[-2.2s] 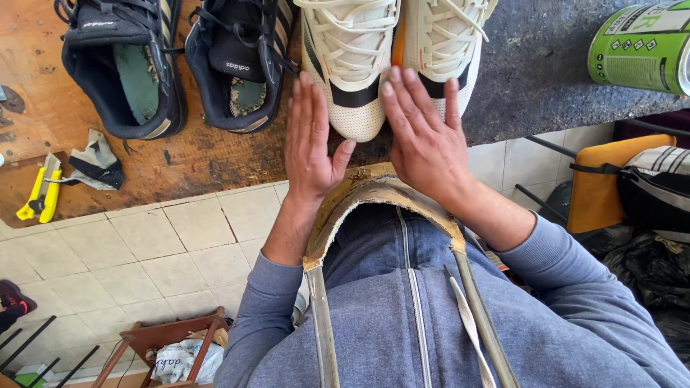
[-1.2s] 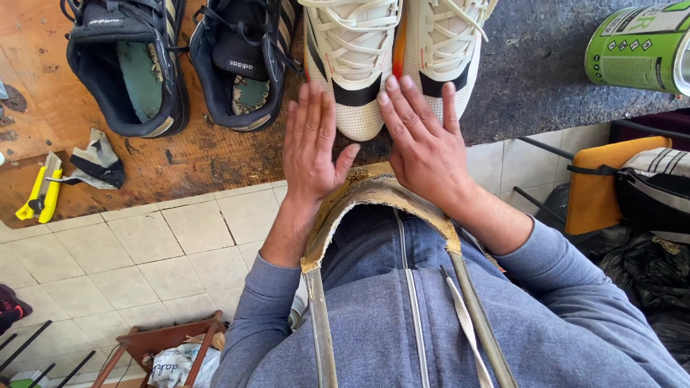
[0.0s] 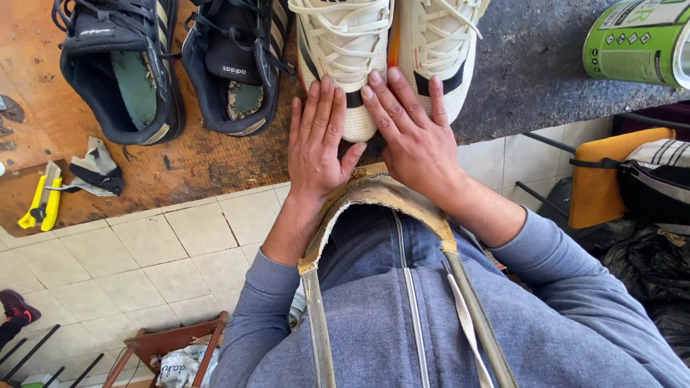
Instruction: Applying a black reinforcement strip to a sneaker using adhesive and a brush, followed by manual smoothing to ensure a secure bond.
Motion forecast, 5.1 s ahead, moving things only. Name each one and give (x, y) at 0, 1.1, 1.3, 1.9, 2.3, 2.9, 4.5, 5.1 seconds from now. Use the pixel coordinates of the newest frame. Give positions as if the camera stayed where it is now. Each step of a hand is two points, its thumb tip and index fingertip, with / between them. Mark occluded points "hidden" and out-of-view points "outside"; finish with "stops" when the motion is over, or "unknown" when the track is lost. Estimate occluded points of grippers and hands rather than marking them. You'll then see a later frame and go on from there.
green adhesive can: (638, 42) (638, 42) (638, 42) (638, 42) (638, 42) (638, 42) hidden outside
left hand: (361, 145)/(335, 95) (342, 162)/(309, 112) (356, 156)/(326, 104) (322, 182)/(294, 136) (389, 164)/(368, 116) (454, 150)/(452, 101) (537, 169)/(543, 140) (659, 116)/outside
right hand: (393, 138)/(367, 89) (407, 151)/(389, 108) (398, 152)/(378, 104) (422, 176)/(406, 145) (414, 152)/(440, 107) (440, 132)/(465, 88) unknown

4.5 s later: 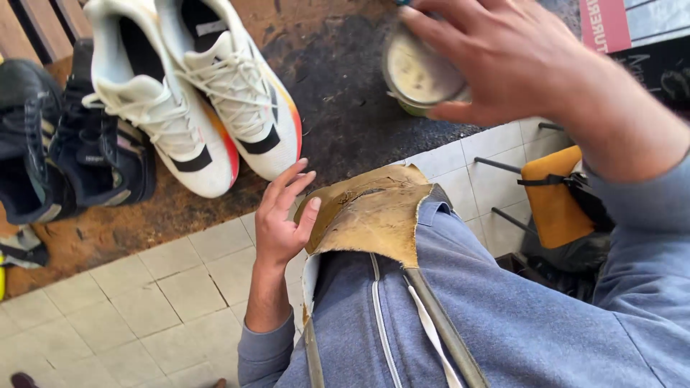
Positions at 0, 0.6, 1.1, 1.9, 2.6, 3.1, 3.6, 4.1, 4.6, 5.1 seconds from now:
left hand: (317, 198)/(313, 175) (441, 140)/(482, 67) (478, 122)/(493, 59) (278, 175)/(247, 143) (284, 175)/(245, 145) (281, 177)/(242, 144) (289, 174)/(258, 143) (289, 183)/(248, 152) (283, 177)/(246, 146) (280, 188)/(236, 158)

